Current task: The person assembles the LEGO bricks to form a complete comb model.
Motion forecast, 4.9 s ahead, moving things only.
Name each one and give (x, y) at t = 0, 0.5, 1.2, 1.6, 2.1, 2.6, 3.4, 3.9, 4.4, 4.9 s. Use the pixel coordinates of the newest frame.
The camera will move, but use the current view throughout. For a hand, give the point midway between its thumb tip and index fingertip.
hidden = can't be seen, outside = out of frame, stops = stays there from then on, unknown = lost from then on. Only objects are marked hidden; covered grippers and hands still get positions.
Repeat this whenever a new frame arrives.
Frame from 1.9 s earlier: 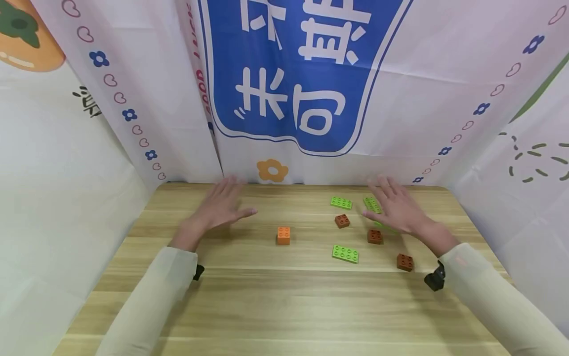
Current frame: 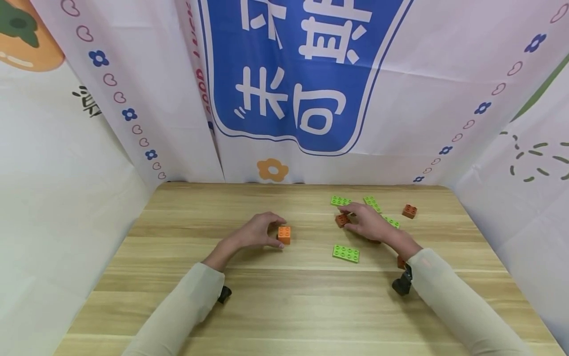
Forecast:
brown square brick: (342, 220) (342, 219) (339, 217) (334, 218) (324, 219) (313, 221) (294, 225) (288, 228) stops
right hand: (333, 216) (335, 217) (331, 217) (327, 218) (318, 219) (307, 222) (288, 226) (282, 228) (278, 228) (277, 228)

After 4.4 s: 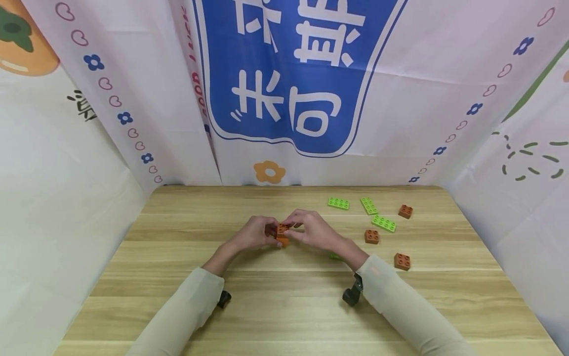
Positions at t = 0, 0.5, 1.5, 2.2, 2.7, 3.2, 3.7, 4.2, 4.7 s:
right hand: (275, 230) (274, 230) (274, 229) (286, 225) (298, 224) (312, 229) (324, 241) (330, 250) (330, 253)

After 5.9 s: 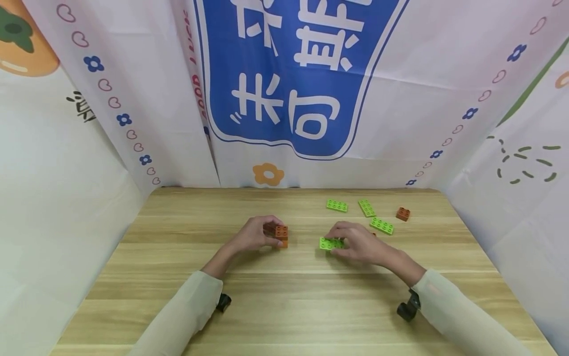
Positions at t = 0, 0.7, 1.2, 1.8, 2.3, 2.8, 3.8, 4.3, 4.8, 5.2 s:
lime green 2x4 plate: (333, 244) (320, 237) (312, 232) (298, 229) (291, 228) stops
right hand: (319, 245) (307, 238) (300, 233) (288, 231) (281, 231) (277, 232) stops

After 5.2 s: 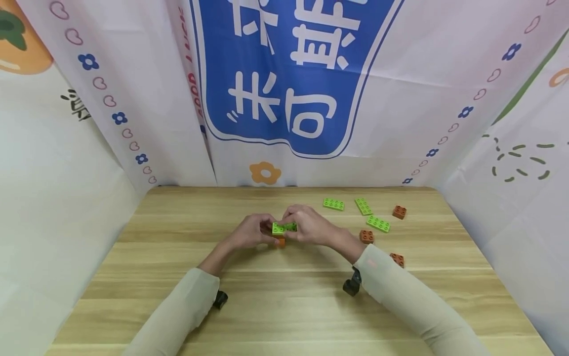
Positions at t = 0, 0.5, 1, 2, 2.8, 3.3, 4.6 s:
right hand: (272, 230) (280, 229) (297, 228) (331, 226) (352, 234) (357, 237) (357, 235)

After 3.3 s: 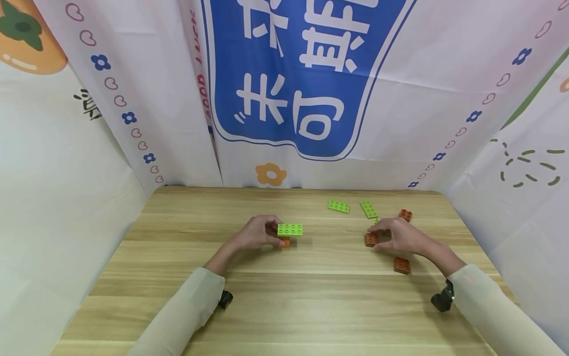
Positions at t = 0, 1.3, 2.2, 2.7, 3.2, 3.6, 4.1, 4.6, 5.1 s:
brown square brick: (372, 239) (370, 238) (362, 232) (354, 231) (344, 228) (335, 227) (322, 225) (308, 223) (299, 223)
right hand: (363, 240) (362, 238) (355, 233) (346, 231) (335, 228) (326, 226) (313, 225) (300, 224) (291, 224)

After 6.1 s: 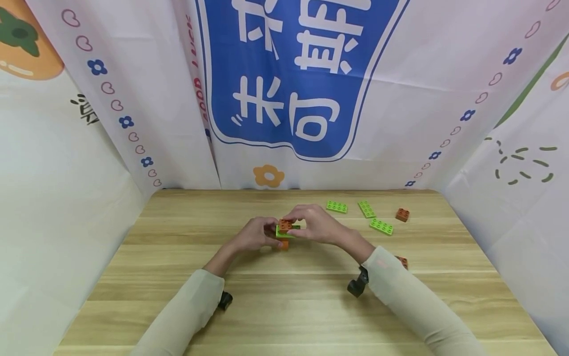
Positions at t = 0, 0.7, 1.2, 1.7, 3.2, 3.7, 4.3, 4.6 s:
right hand: (277, 227) (275, 227) (274, 228) (274, 227) (286, 216) (302, 212) (316, 209) (321, 210)

